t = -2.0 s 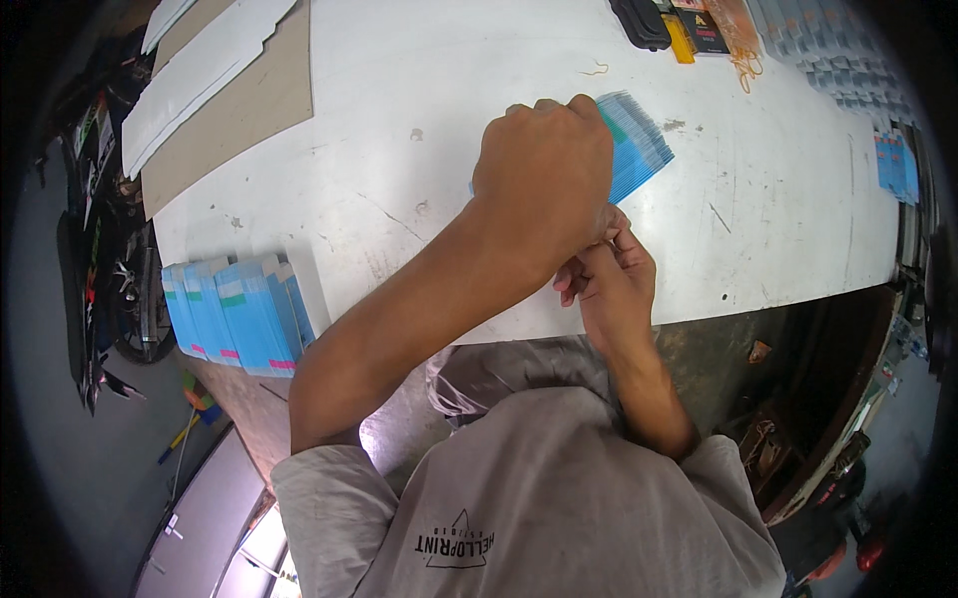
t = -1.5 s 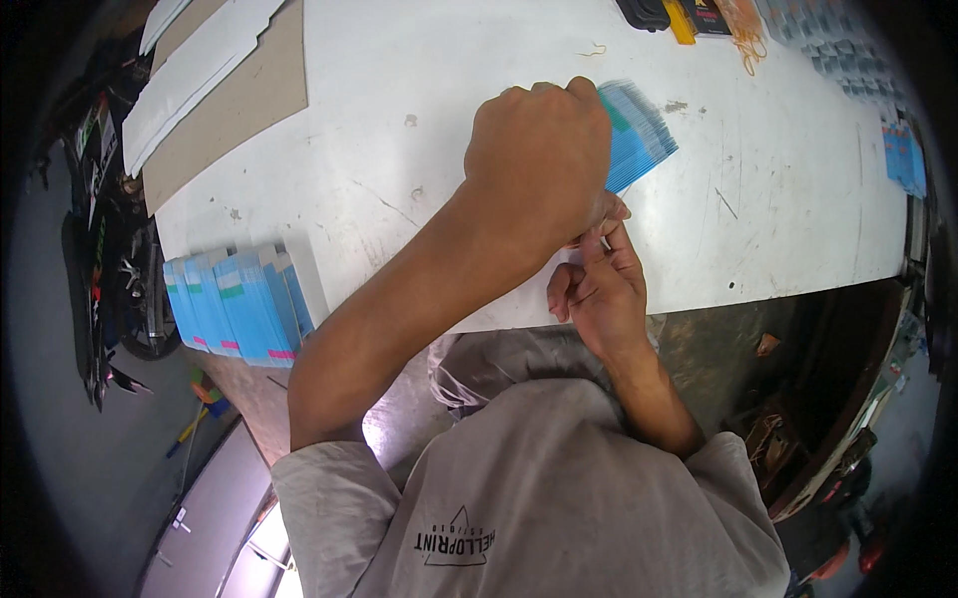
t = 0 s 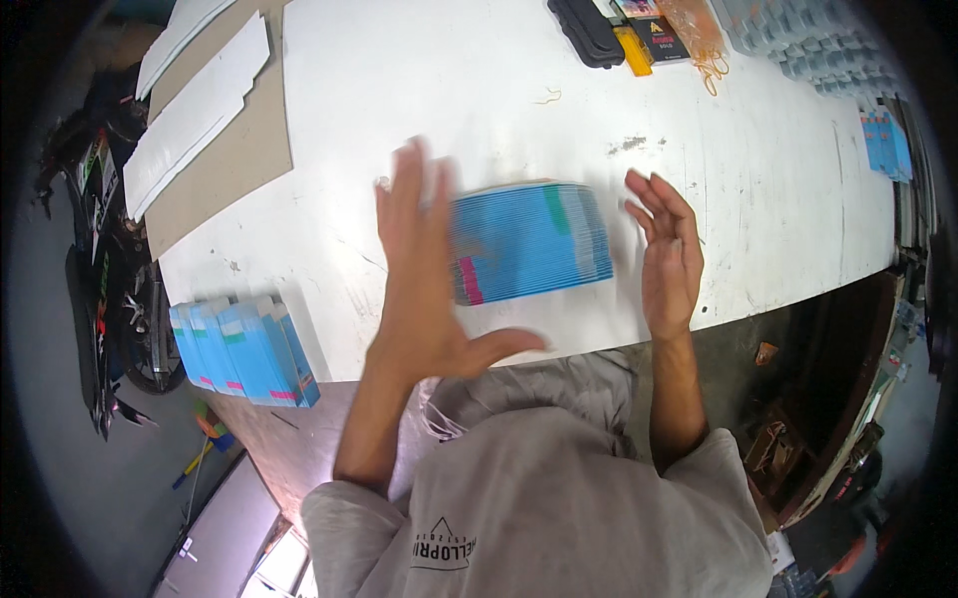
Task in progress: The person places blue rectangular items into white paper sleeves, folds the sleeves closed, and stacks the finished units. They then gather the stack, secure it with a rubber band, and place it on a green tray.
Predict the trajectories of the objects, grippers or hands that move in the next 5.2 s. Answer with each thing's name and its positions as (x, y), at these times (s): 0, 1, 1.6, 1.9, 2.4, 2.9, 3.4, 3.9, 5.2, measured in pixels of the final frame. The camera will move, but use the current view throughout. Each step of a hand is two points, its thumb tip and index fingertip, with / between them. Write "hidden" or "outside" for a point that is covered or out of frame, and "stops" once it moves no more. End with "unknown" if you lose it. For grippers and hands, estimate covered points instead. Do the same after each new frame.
stack of blue flat cartons: (527, 242) (532, 222) (590, 277) (486, 333) (421, 269) (318, 316) (318, 315) (304, 334) (304, 334)
brown cardboard sheet: (228, 157) (228, 157) (228, 157) (228, 157) (228, 157) (228, 157) (251, 165) (327, 179) (443, 194)
fanned batch of white carton blanks: (195, 114) (195, 114) (195, 114) (195, 114) (195, 114) (195, 114) (204, 125) (286, 104) (505, 115)
left hand: (523, 317)/(434, 165) (572, 274)/(503, 198) (615, 404)/(507, 271) (493, 435)/(394, 301) (458, 327)/(367, 301) (366, 320)/(288, 325) (363, 322)/(276, 335) (435, 333)/(342, 306) (433, 304)/(389, 274)
right hand: (658, 242)/(643, 181) (697, 239)/(654, 187) (679, 287)/(601, 203) (569, 353)/(505, 248) (482, 298)/(499, 200) (342, 225)/(345, 178) (338, 200)/(324, 127) (449, 250)/(445, 179) (687, 247)/(669, 279)

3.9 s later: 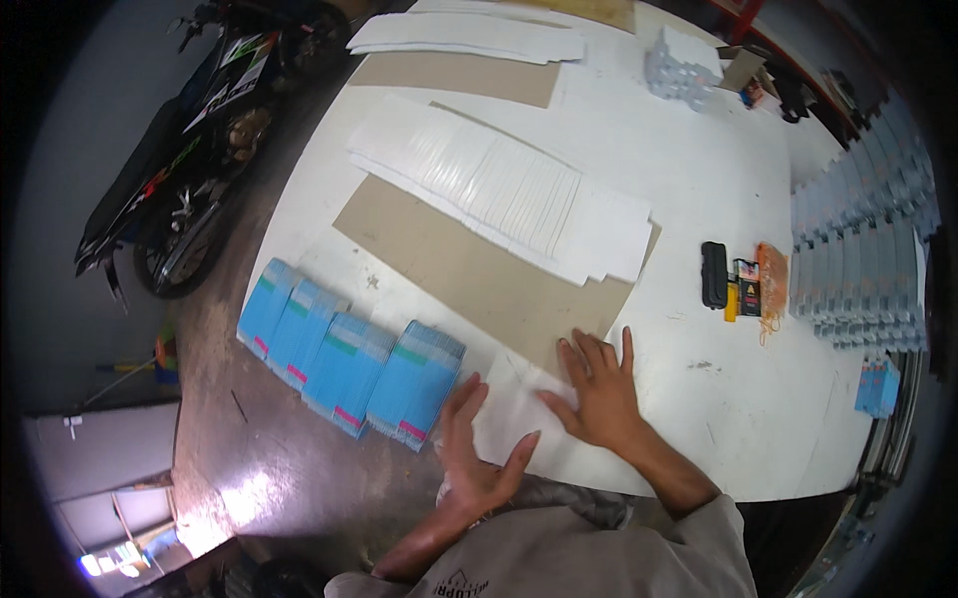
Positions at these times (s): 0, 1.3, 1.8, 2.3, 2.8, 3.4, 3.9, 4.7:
brown cardboard sheet: (486, 269) (568, 339) (679, 451) (737, 365) (788, 323) (833, 471) (897, 459) hidden
fanned batch of white carton blanks: (501, 191) (645, 311) (711, 486) (766, 468) (756, 477) stops
left hand: (526, 435)/(473, 381) (520, 413)/(499, 373) (626, 452)/(649, 412) (740, 347)/(756, 319) (811, 280)/(831, 259) (828, 448)/(873, 440) (850, 442)/(916, 383) (605, 435)/(606, 404)
right hand: (554, 381)/(579, 330) (701, 442)/(677, 460) (640, 575)/(614, 564) (649, 545)/(638, 517) (653, 535)/(643, 509) (695, 513)/(711, 499) (821, 532)/(837, 507) unknown

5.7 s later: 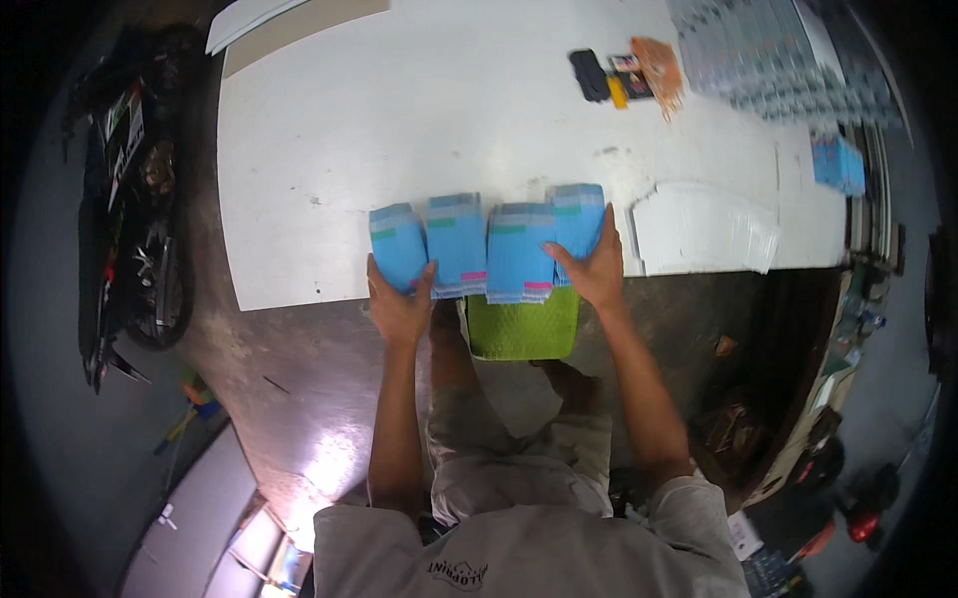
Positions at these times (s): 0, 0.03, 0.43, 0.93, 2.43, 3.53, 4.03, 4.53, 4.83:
stack of blue flat cartons: (576, 224) (579, 226) (563, 229) (578, 276) (583, 315) (600, 322) (544, 369) (467, 331) (476, 329)
stack of blue flat cartons: (519, 251) (521, 251) (518, 234) (532, 283) (552, 315) stops
stack of blue flat cartons: (457, 244) (458, 244) (475, 220) (485, 268) (523, 306) stops
stack of blue flat cartons: (397, 245) (401, 245) (433, 212) (446, 257) (476, 306) (495, 308) (520, 292) stops
left hand: (434, 265)/(370, 253) (437, 266)/(369, 255) (489, 243)/(395, 226) (471, 282)/(429, 263) (467, 319)/(455, 298) (487, 315)/(473, 294) (549, 394)/(517, 354) (467, 337)/(454, 317) (476, 334)/(464, 312)
right hand: (544, 249)/(610, 209) (546, 250)/(611, 209) (508, 256)/(585, 223) (536, 298)/(596, 262) (562, 331)/(598, 307) (582, 333)/(616, 314) (529, 402)/(572, 358) (550, 321)/(569, 309) (525, 342)/(581, 303)

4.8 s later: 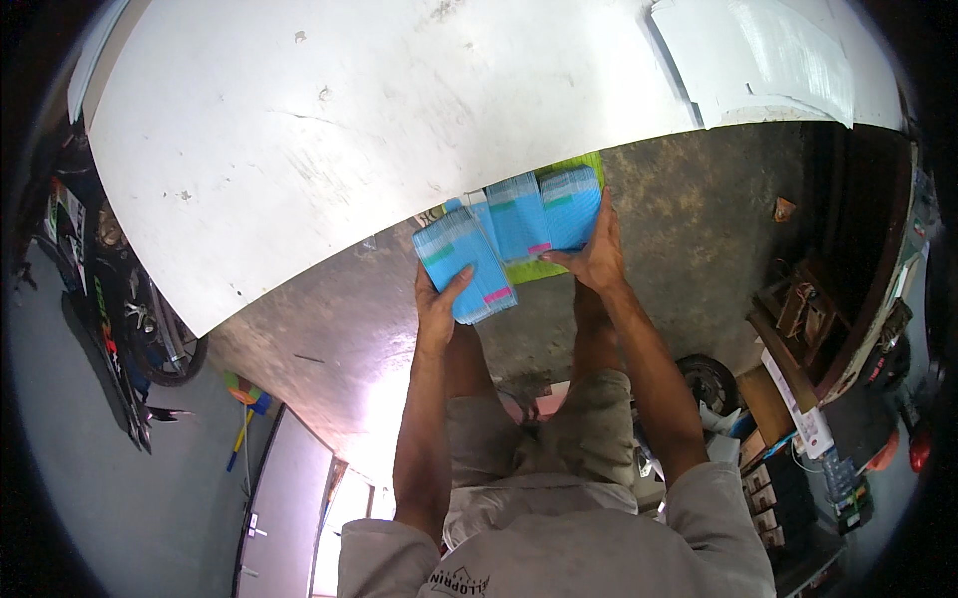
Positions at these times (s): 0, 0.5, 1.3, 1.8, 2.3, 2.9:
stack of blue flat cartons: (464, 266) (463, 265) (461, 266) (466, 266) (467, 267) (483, 296)
stack of blue flat cartons: (570, 209) (598, 212) (599, 213) (599, 213) (582, 217) (563, 221)
left hand: (469, 270)/(448, 244) (467, 270)/(450, 244) (466, 270)/(449, 244) (471, 271)/(455, 245) (470, 271)/(454, 247) (479, 307)/(465, 276)
right hand: (546, 256)/(607, 187) (574, 249)/(637, 204) (507, 228)/(542, 213) (518, 263)/(536, 241) (577, 238)/(615, 206) (556, 304)/(558, 263)

